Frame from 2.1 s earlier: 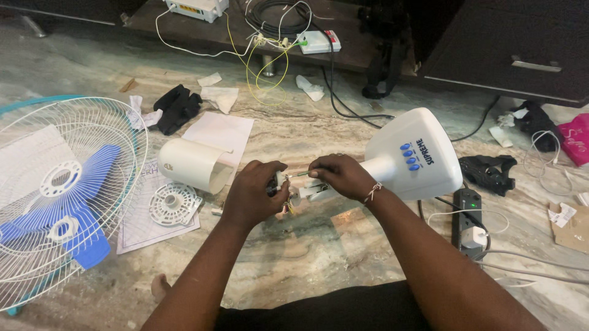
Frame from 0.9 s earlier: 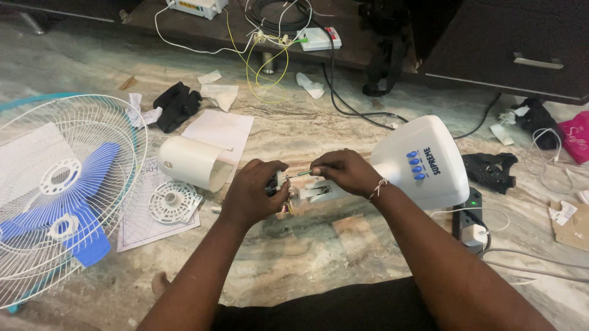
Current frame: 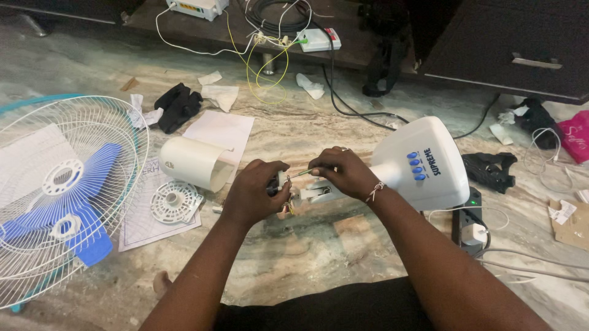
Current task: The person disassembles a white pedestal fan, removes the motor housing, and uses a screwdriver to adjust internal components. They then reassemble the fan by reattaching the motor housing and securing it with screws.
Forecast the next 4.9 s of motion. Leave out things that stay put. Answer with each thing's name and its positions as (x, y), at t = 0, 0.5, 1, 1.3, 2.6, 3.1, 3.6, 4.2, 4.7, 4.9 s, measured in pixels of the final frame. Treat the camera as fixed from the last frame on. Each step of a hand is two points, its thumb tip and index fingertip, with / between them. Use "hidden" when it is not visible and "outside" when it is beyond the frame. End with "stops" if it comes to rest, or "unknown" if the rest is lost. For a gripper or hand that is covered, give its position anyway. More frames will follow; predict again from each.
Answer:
white fan body with exposed motor: (389, 174) (388, 172) (385, 173) (381, 172) (392, 187) (394, 192) stops
left hand: (288, 187)/(285, 166) (289, 187)/(286, 168) (288, 190)/(277, 163) (278, 197)/(264, 156) (275, 208)/(266, 167) stops
right hand: (312, 173)/(310, 168) (310, 173)/(315, 185) (310, 176)/(312, 171) (311, 173)/(310, 166) (311, 187)/(314, 178) (315, 181)/(315, 176) (315, 181)/(317, 173) (314, 181)/(316, 173) (312, 180)/(314, 175) (312, 181)/(313, 184)

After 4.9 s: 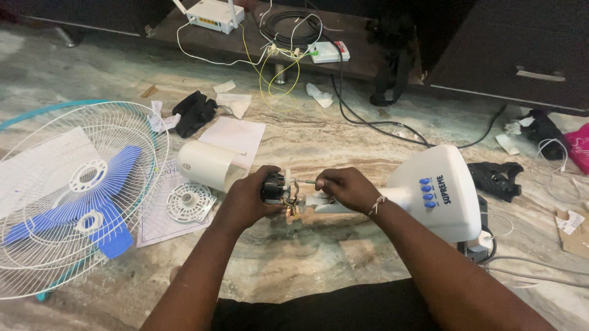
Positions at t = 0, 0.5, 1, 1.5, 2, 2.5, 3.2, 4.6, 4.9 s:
white fan body with exposed motor: (399, 197) (400, 196) (379, 209) (404, 194) stops
small green-handled screwdriver: (317, 183) (320, 183) (333, 175) (325, 179) stops
right hand: (318, 184)/(319, 187) (320, 189)/(323, 184) (333, 176)/(333, 176) (327, 183)/(326, 179) (324, 182)/(324, 178) (326, 179)/(325, 183) (322, 181)/(325, 179) (324, 186)/(324, 182) (324, 186)/(323, 182)

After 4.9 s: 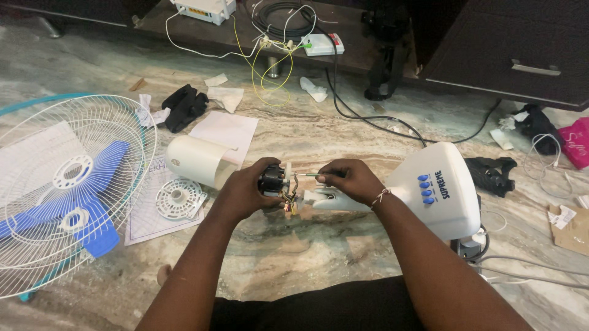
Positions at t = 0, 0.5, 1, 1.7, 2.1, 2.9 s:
white fan body with exposed motor: (399, 190) (393, 190) (394, 187) (387, 195) (394, 188) (384, 192)
small green-handled screwdriver: (318, 175) (312, 176) (310, 181) (308, 174) (308, 180) (303, 179)
left hand: (282, 203)/(278, 162) (277, 204)/(270, 162) (275, 206)/(272, 166) (269, 204)/(266, 164) (271, 205)/(268, 165) (269, 204)/(261, 167)
right hand: (320, 180)/(319, 176) (313, 177)/(315, 182) (311, 180)/(314, 192) (309, 177)/(309, 172) (309, 177)/(310, 187) (309, 183)/(305, 176)

